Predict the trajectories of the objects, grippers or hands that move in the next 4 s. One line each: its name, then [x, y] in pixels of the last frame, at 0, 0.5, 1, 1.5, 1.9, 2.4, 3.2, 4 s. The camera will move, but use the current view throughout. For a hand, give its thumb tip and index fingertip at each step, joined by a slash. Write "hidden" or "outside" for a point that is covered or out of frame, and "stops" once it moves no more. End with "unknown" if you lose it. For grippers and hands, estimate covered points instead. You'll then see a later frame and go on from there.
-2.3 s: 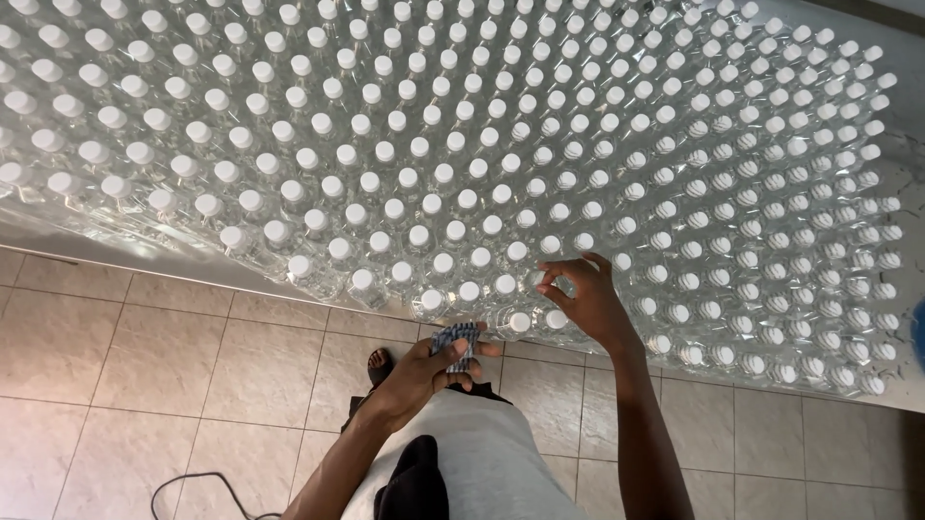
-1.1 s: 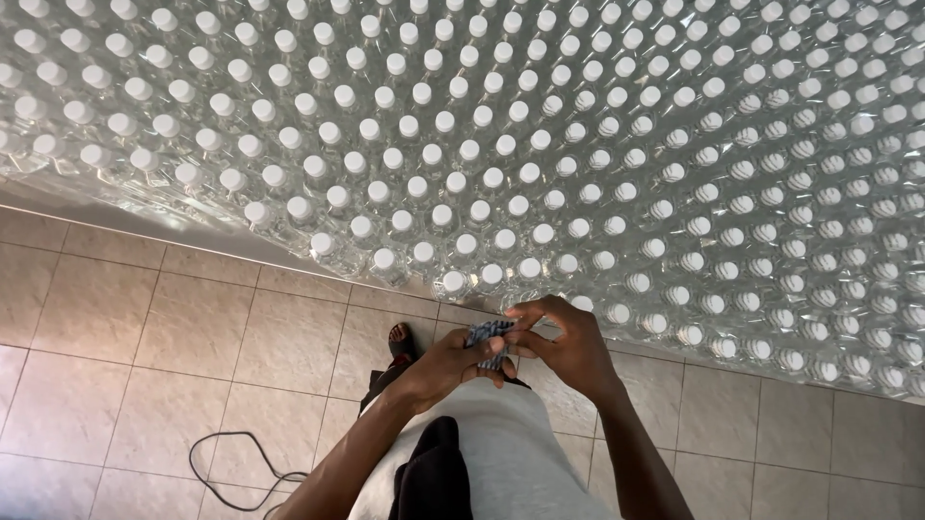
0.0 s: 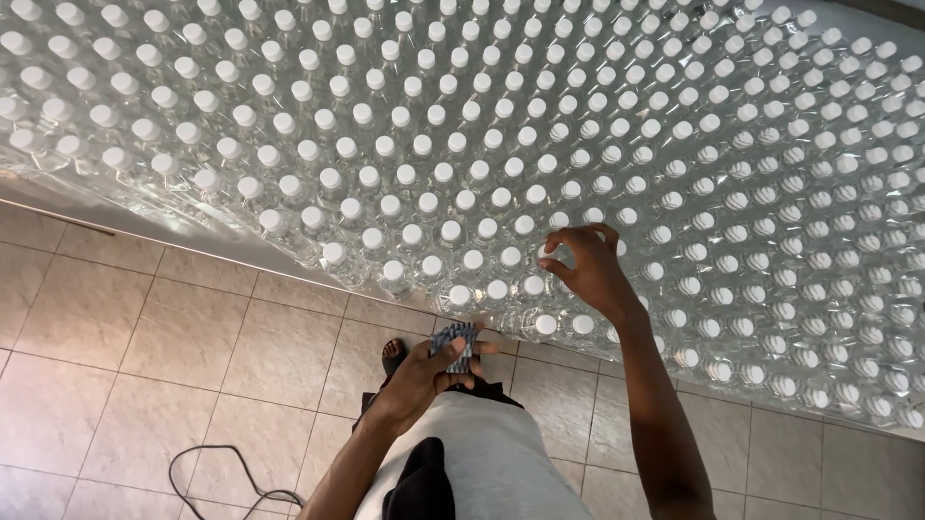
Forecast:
stack of blue-printed plastic cap seals: [455, 347] [478, 343] [489, 349] [509, 358] [506, 355] [498, 351] [524, 358] [512, 365]
left hand: [462, 340]/[483, 325] [484, 336]/[508, 326] [502, 343]/[523, 345] [523, 357]/[543, 351] [519, 352]/[536, 348] [509, 347]/[527, 344] [537, 356]/[553, 356] [527, 374]/[538, 382]
right hand: [541, 265]/[549, 252] [544, 268]/[551, 254] [502, 356]/[499, 321] [560, 335]/[562, 315] [592, 318]/[579, 307] [575, 339]/[582, 324] [537, 369]/[541, 340] [533, 373]/[532, 349]

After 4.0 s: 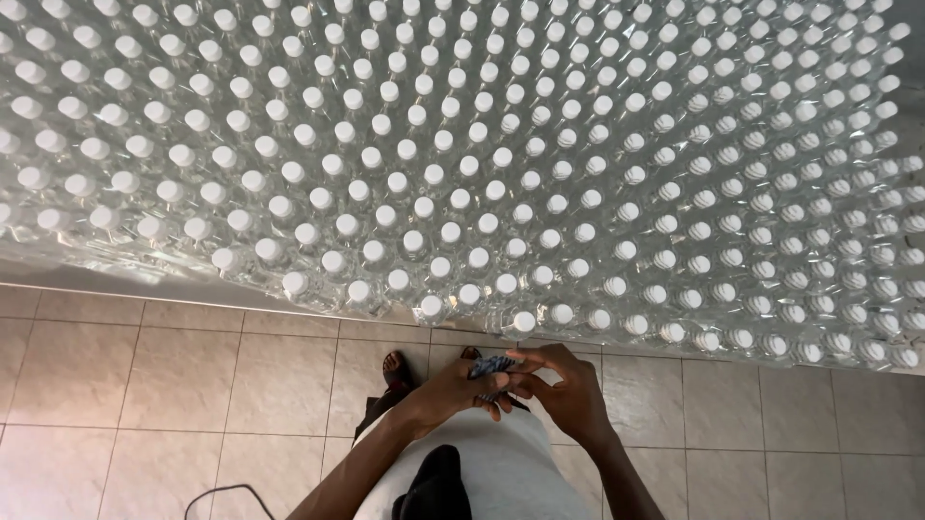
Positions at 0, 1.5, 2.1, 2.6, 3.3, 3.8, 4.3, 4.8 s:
stack of blue-printed plastic cap seals: [491, 371] [445, 345] [432, 354] [419, 366] [398, 290] [417, 271] [409, 270] [354, 264]
left hand: [508, 379]/[521, 384] [453, 336]/[472, 336] [441, 350]/[466, 350] [433, 366]/[451, 374] [400, 278]/[427, 272] [420, 258]/[443, 258] [413, 257]/[434, 258] [355, 252]/[386, 249]
right hand: [516, 375]/[511, 351] [519, 332]/[522, 316] [469, 360]/[478, 338] [440, 359]/[440, 343] [577, 80]/[570, 73] [571, 115]/[570, 115] [579, 126]/[580, 128] [558, 112]/[584, 74]

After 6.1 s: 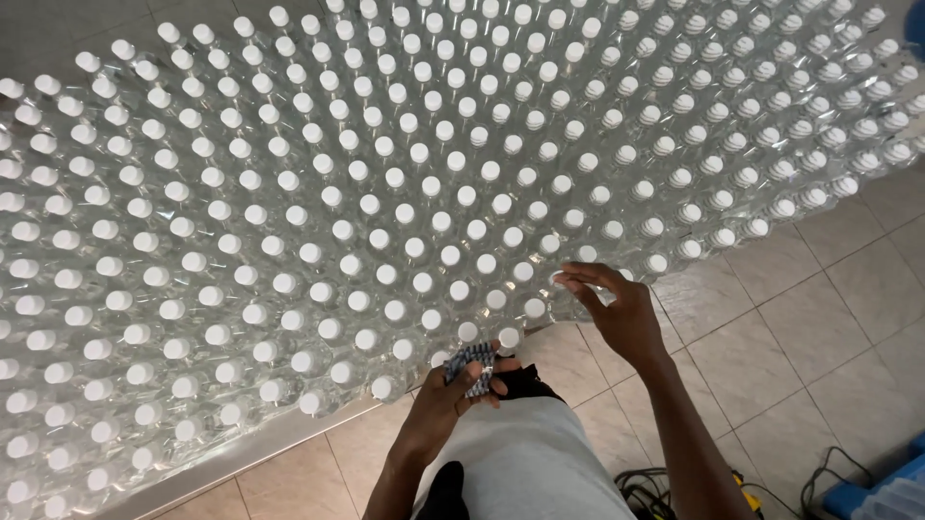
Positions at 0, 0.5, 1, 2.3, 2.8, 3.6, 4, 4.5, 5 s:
stack of blue-printed plastic cap seals: [471, 367] [490, 345] [500, 343] [485, 355] [489, 354] [499, 343] [498, 351] [482, 356] [486, 356]
left hand: [477, 362]/[498, 345] [498, 338]/[513, 323] [509, 337]/[526, 323] [490, 345]/[507, 329] [494, 345]/[510, 330] [501, 335]/[524, 333] [510, 340]/[535, 336] [485, 345]/[507, 332] [488, 345]/[507, 331]
right hand: [571, 283]/[564, 267] [571, 290]/[567, 289] [575, 291]/[572, 285] [534, 299]/[519, 295] [539, 321]/[546, 316] [517, 339]/[515, 312] [521, 325]/[510, 294] [520, 260]/[503, 258] [534, 284]/[539, 285]

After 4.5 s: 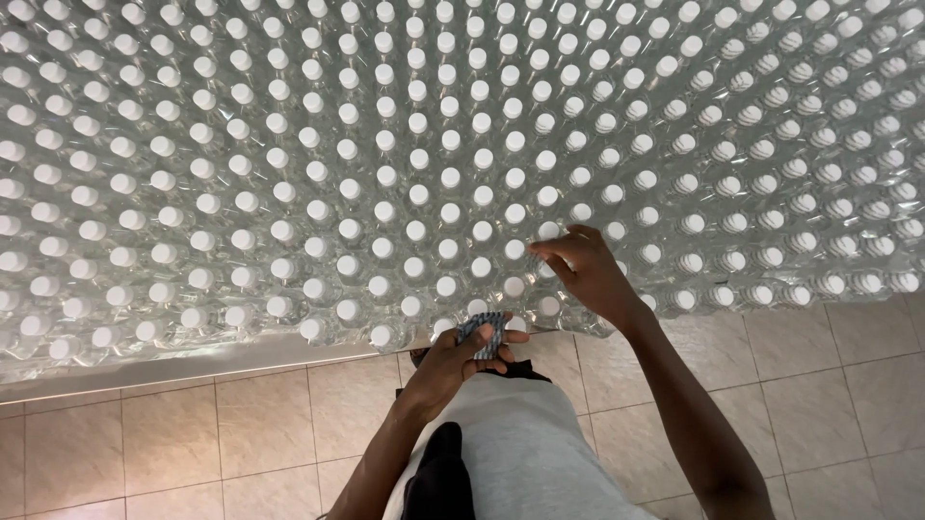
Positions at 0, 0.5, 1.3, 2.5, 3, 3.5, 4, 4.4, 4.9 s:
stack of blue-printed plastic cap seals: [483, 334] [486, 335] [523, 328] [472, 336] [477, 318] [478, 304] [489, 297] stops
left hand: [489, 324]/[512, 319] [492, 324]/[513, 319] [524, 312]/[545, 308] [481, 322]/[510, 324] [482, 306]/[510, 304] [480, 292]/[505, 284] [491, 284]/[510, 275] stops
right hand: [545, 254]/[530, 248] [552, 283]/[557, 284] [548, 279]/[550, 271] [498, 309]/[492, 289] [550, 208]/[539, 202] [550, 237]/[552, 234] [555, 237]/[542, 225] [556, 243]/[554, 241] [558, 245]/[540, 225]

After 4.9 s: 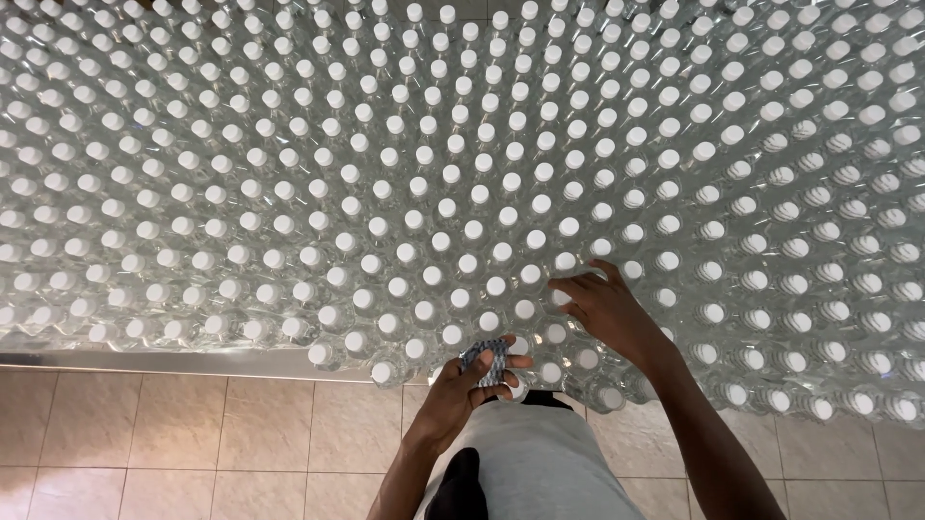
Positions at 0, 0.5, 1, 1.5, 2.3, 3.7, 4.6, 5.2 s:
stack of blue-printed plastic cap seals: [486, 361] [489, 362] [513, 366] [497, 360] [481, 359] [478, 357] [501, 366] [474, 369]
left hand: [488, 352]/[512, 340] [493, 353]/[517, 341] [527, 359]/[544, 371] [505, 353]/[526, 347] [484, 353]/[507, 340] [482, 347]/[504, 339] [510, 357]/[534, 364] [475, 358]/[503, 349]
right hand: [567, 311]/[551, 289] [571, 314]/[545, 288] [525, 362]/[534, 349] [553, 300]/[548, 279] [560, 267]/[568, 260] [567, 276]/[572, 265] [519, 357]/[508, 328] [566, 217]/[559, 211]

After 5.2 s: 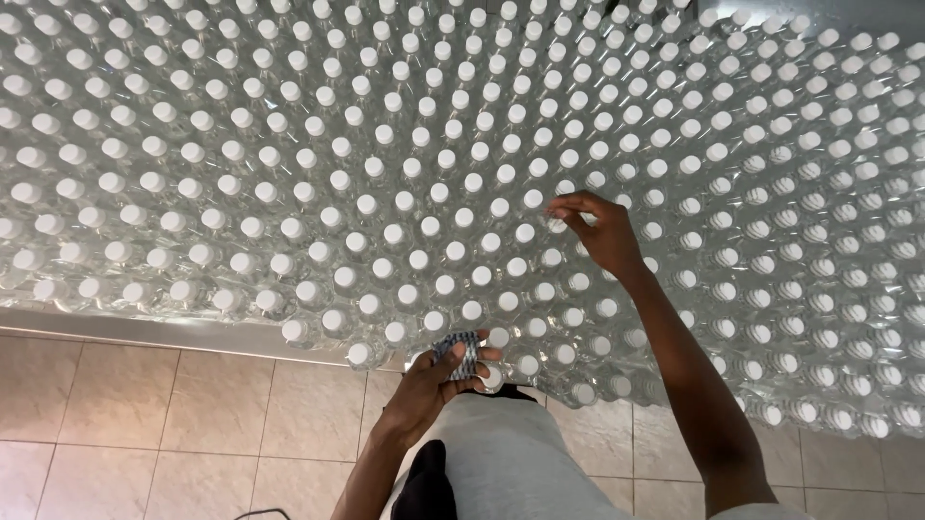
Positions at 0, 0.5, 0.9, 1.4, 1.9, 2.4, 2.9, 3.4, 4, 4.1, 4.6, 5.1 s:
right hand: [558, 212]/[552, 205] [563, 207]/[554, 204] [565, 207]/[557, 203] [564, 205]/[551, 200] [560, 221]/[560, 221] [573, 218]/[557, 192] [561, 225]/[566, 222] [565, 229]/[569, 222] [569, 207]/[565, 193] [567, 206]/[561, 194] [563, 230]/[566, 228] [563, 233]/[564, 220]

